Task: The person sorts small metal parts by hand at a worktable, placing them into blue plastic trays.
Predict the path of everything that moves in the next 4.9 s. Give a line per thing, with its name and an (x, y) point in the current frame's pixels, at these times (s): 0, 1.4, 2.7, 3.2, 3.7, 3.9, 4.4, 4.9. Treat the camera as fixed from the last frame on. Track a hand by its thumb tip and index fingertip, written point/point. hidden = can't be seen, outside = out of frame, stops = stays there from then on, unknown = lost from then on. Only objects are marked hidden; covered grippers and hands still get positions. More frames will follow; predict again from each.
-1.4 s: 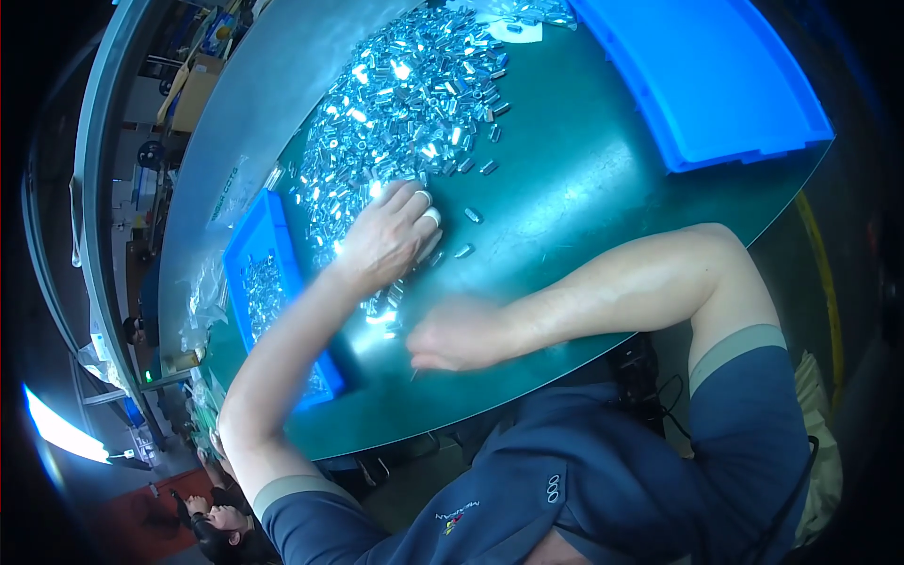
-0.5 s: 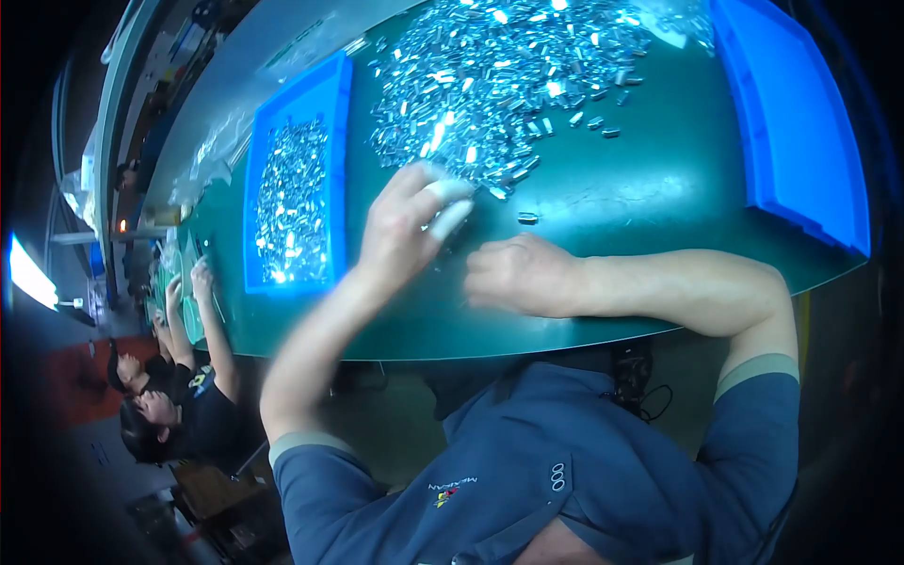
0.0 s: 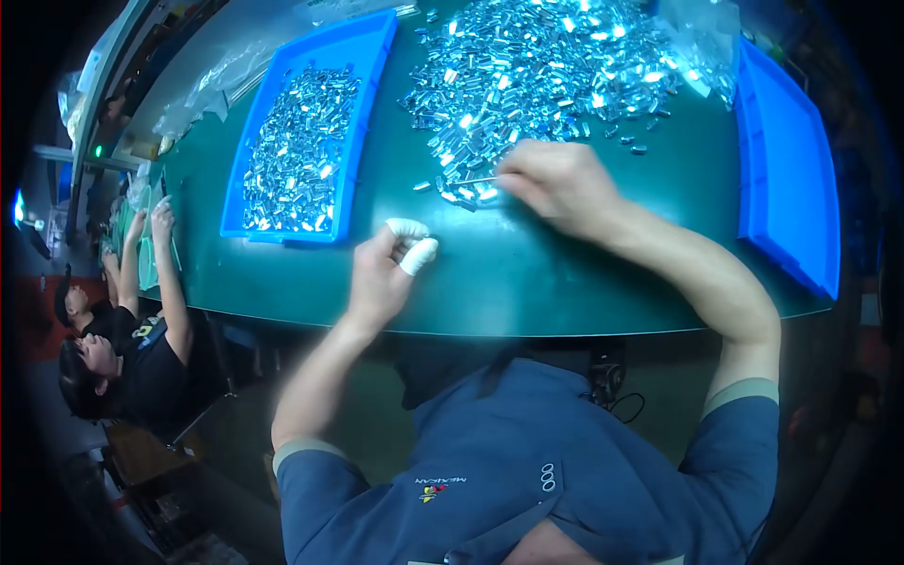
thin metal rod: (473, 181) (488, 216) (485, 234) (474, 220) (470, 214) (469, 214) (475, 226) (477, 232)
small metal sleeve: hidden hidden hidden hidden hidden (441, 211) (456, 223) (468, 231)
left hand: (432, 247)/(422, 239) (465, 226)/(465, 209) (472, 243)/(468, 229) (347, 177)/(343, 170) (413, 206)/(412, 190) (433, 222)/(433, 207) (449, 232)/(453, 215) (456, 239)/(461, 225)
right hand: (508, 187)/(514, 181) (507, 215)/(506, 221) (496, 231)/(504, 248) (501, 234)/(506, 232) (496, 227)/(499, 227) (497, 225)/(501, 227) (494, 235)/(506, 237) (490, 231)/(505, 245)

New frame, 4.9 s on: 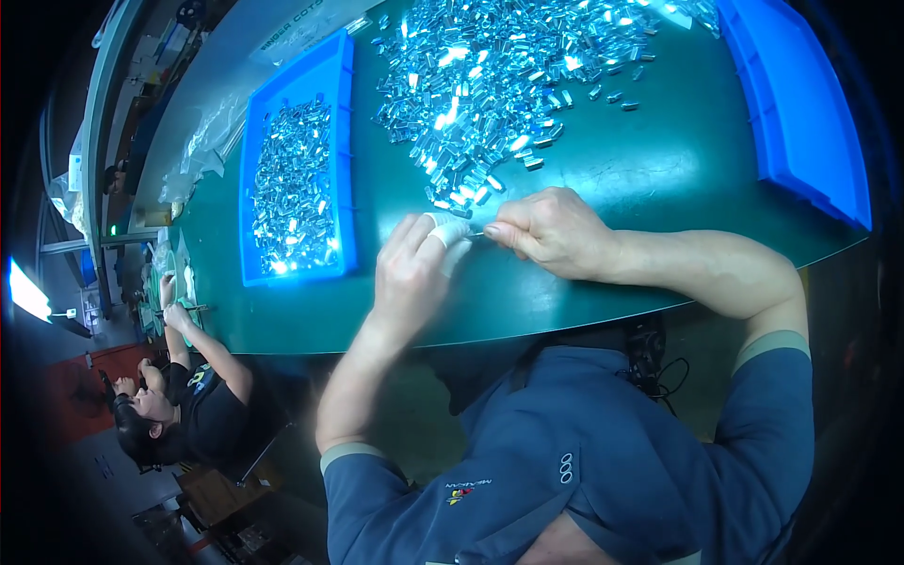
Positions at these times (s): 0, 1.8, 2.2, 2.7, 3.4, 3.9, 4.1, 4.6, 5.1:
thin metal rod: (479, 233) (472, 227) (476, 234) (469, 217) (467, 236) (469, 222) (474, 229) (485, 229) (475, 222)
small metal sleeve: hidden hidden hidden hidden (441, 216) (446, 228) (455, 234) (478, 234) hidden
left hand: (460, 245)/(459, 230) (444, 244)/(441, 228) (461, 242)/(457, 228) (402, 214)/(399, 191) (434, 234)/(436, 214) (437, 234)/(433, 220) (448, 241)/(443, 227) (474, 244)/(466, 230) (425, 240)/(417, 229)
right hand: (490, 230)/(511, 239) (493, 223)/(498, 224) (486, 228)/(508, 243) (492, 209)/(506, 232) (488, 235)/(509, 238) (494, 215)/(508, 229) (493, 220)/(508, 237) (486, 221)/(502, 238) (492, 202)/(513, 232)

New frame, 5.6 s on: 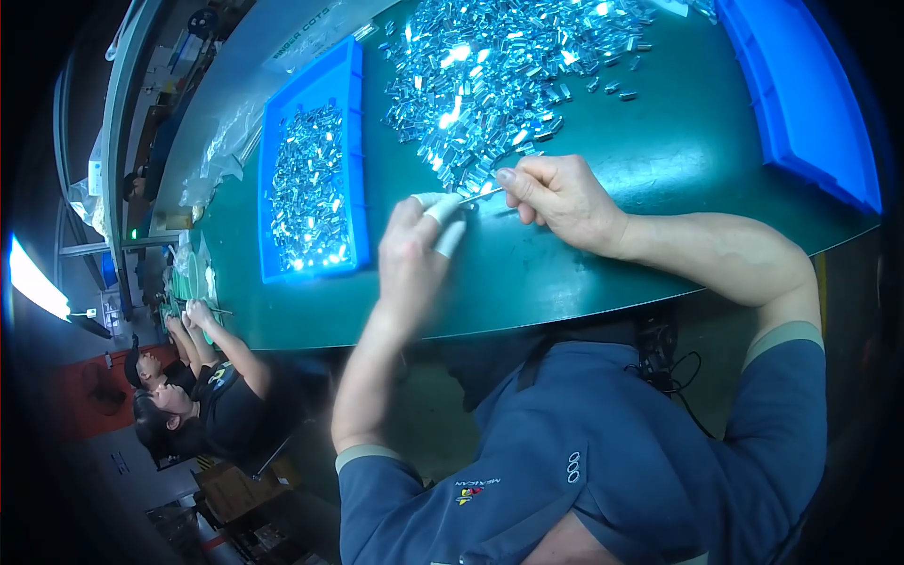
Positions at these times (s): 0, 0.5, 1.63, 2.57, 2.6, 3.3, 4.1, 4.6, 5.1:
thin metal rod: (482, 195) (479, 209) (480, 205) (476, 205) (476, 205) (488, 217) (476, 203) (476, 193) (479, 204)
small metal sleeve: hidden hidden hidden (449, 208) (451, 208) (483, 221) hidden hidden hidden
small metal sleeve: hidden hidden hidden hidden hidden hidden hidden (446, 185) (460, 210)
left hand: (453, 226)/(448, 203) (460, 232)/(451, 221) (427, 220)/(415, 213) (445, 219)/(437, 203) (448, 218)/(441, 202) (476, 227)/(471, 214) (418, 215)/(409, 203) (443, 200)/(432, 186) (456, 221)/(450, 211)
right hand: (500, 173)/(517, 209) (498, 198)/(508, 208) (499, 183)/(515, 218) (498, 196)/(508, 214) (498, 195)/(509, 213) (492, 211)/(511, 226) (495, 187)/(517, 225) (499, 185)/(513, 205) (500, 193)/(510, 206)

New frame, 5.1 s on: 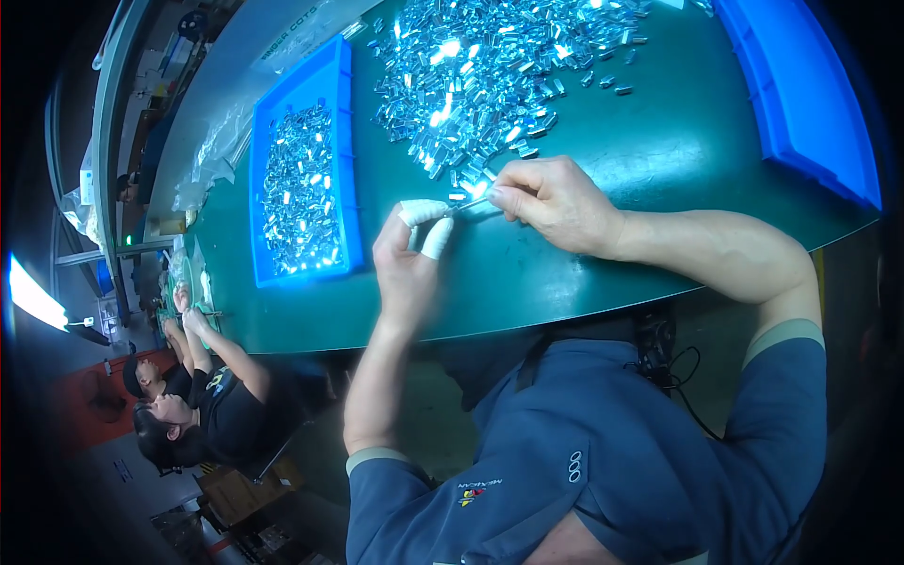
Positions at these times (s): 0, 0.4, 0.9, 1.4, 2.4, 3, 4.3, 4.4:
thin metal rod: (473, 203) (477, 210) (479, 217) (482, 220) (468, 184) (470, 213) (484, 216) (484, 218)
small metal sleeve: (453, 210) (462, 214) (471, 221) (478, 222) hidden hidden hidden hidden
small metal sleeve: hidden hidden hidden hidden (458, 219) (450, 223) (480, 221) (478, 222)
left hand: (449, 222)/(443, 211) (461, 225)/(454, 210) (475, 234)/(468, 220) (475, 230)/(466, 216) (461, 234)/(453, 211) (450, 235)/(436, 220) (481, 233)/(470, 223) (477, 233)/(465, 223)
right hand: (494, 193)/(504, 205) (492, 197)/(506, 217) (488, 204)/(516, 235) (487, 220)/(502, 215) (494, 172)/(507, 208) (490, 211)/(503, 213) (487, 207)/(509, 227) (486, 208)/(508, 230)

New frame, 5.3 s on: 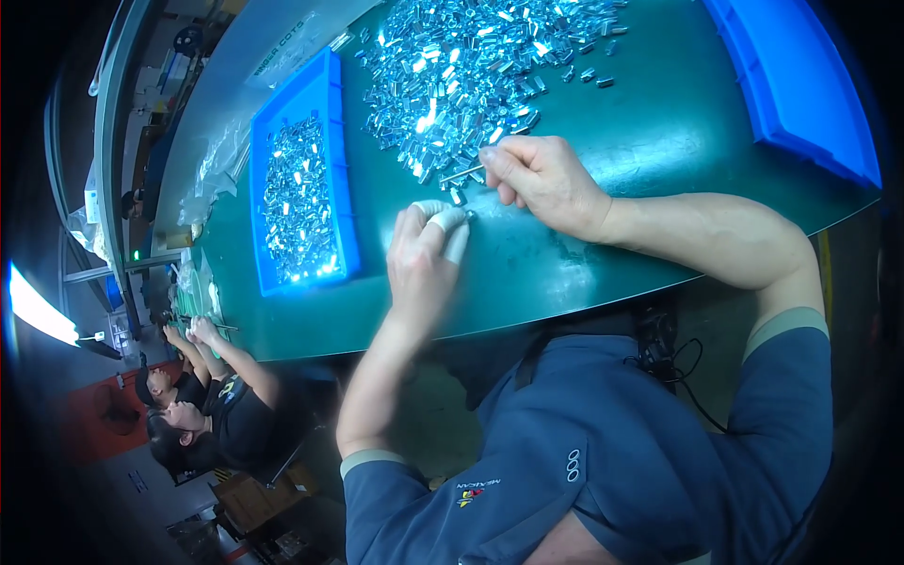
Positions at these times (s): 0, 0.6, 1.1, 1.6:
thin metal rod: (462, 174) (459, 204) (465, 210) (471, 214)
small metal sleeve: (469, 215) (441, 216) (453, 217) (464, 217)
left hand: (464, 229)/(460, 212) (441, 232)/(434, 221) (450, 229)/(443, 217) (458, 231)/(449, 219)
right hand: (481, 157)/(494, 190) (479, 191)/(500, 204) (479, 198)/(494, 209) (474, 199)/(498, 226)

